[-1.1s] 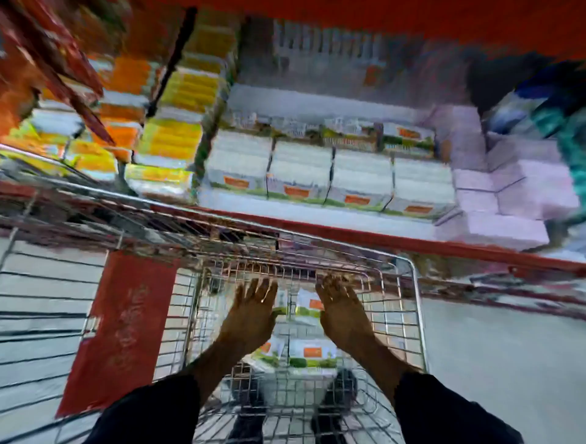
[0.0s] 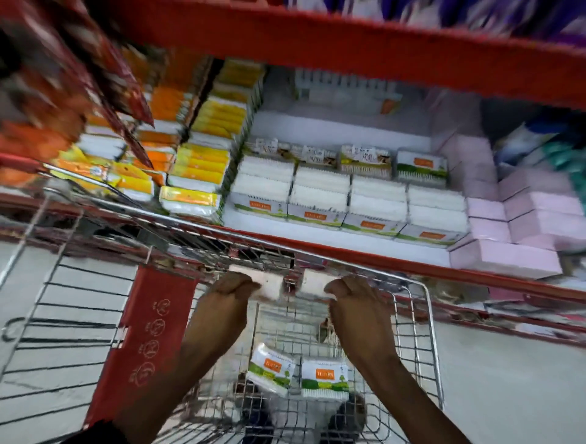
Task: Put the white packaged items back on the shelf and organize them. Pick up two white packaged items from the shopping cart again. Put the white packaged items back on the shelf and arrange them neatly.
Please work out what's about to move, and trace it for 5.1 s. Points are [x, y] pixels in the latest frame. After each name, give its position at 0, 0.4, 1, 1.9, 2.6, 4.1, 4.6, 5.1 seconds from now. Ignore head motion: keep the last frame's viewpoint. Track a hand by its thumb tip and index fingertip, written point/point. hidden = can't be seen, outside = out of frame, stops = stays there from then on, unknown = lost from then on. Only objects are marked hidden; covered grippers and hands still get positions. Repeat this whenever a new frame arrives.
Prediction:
white cotton swab pack with orange label: [257, 283] [221, 193] [252, 203] stops
white cotton swab pack with orange label: [323, 285] [309, 201] [310, 211] stops
white cotton swab pack with orange label: [271, 370] [271, 370] [271, 370] [271, 370] [274, 366] [415, 225] [391, 226] [385, 225]
white cotton swab pack with orange label: [324, 378] [324, 378] [324, 378] [324, 378] [319, 369] [472, 234] [446, 236] [443, 235]
left hand: [234, 301]/[255, 280] [201, 209]/[218, 195] [233, 217]/[253, 203] [266, 291]/[271, 249] [267, 354]/[279, 338] [389, 240]/[409, 227] [368, 242]/[390, 228] [372, 236]/[391, 222]
right hand: [340, 313]/[327, 288] [321, 222]/[317, 206] [317, 221]/[310, 208] [326, 286]/[326, 244] [329, 358]/[324, 338] [486, 252]/[476, 236] [463, 262]/[451, 237] [456, 247]/[441, 231]

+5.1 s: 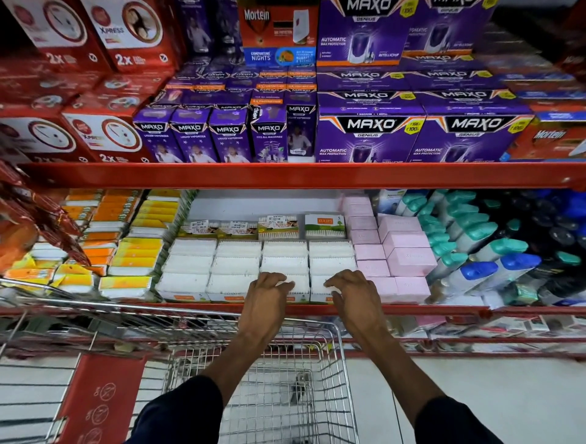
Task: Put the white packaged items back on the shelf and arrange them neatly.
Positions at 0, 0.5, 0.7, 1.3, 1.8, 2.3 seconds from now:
left hand: [277, 299]/[291, 284] [271, 298]/[281, 281] [237, 297]/[241, 281] [181, 302]/[192, 287] [192, 313]/[190, 283] [260, 318]/[261, 286]
right hand: [338, 296]/[325, 285] [330, 295]/[320, 281] [290, 297]/[280, 282] [251, 302]/[232, 287] [219, 314]/[223, 282] [298, 307]/[311, 274]

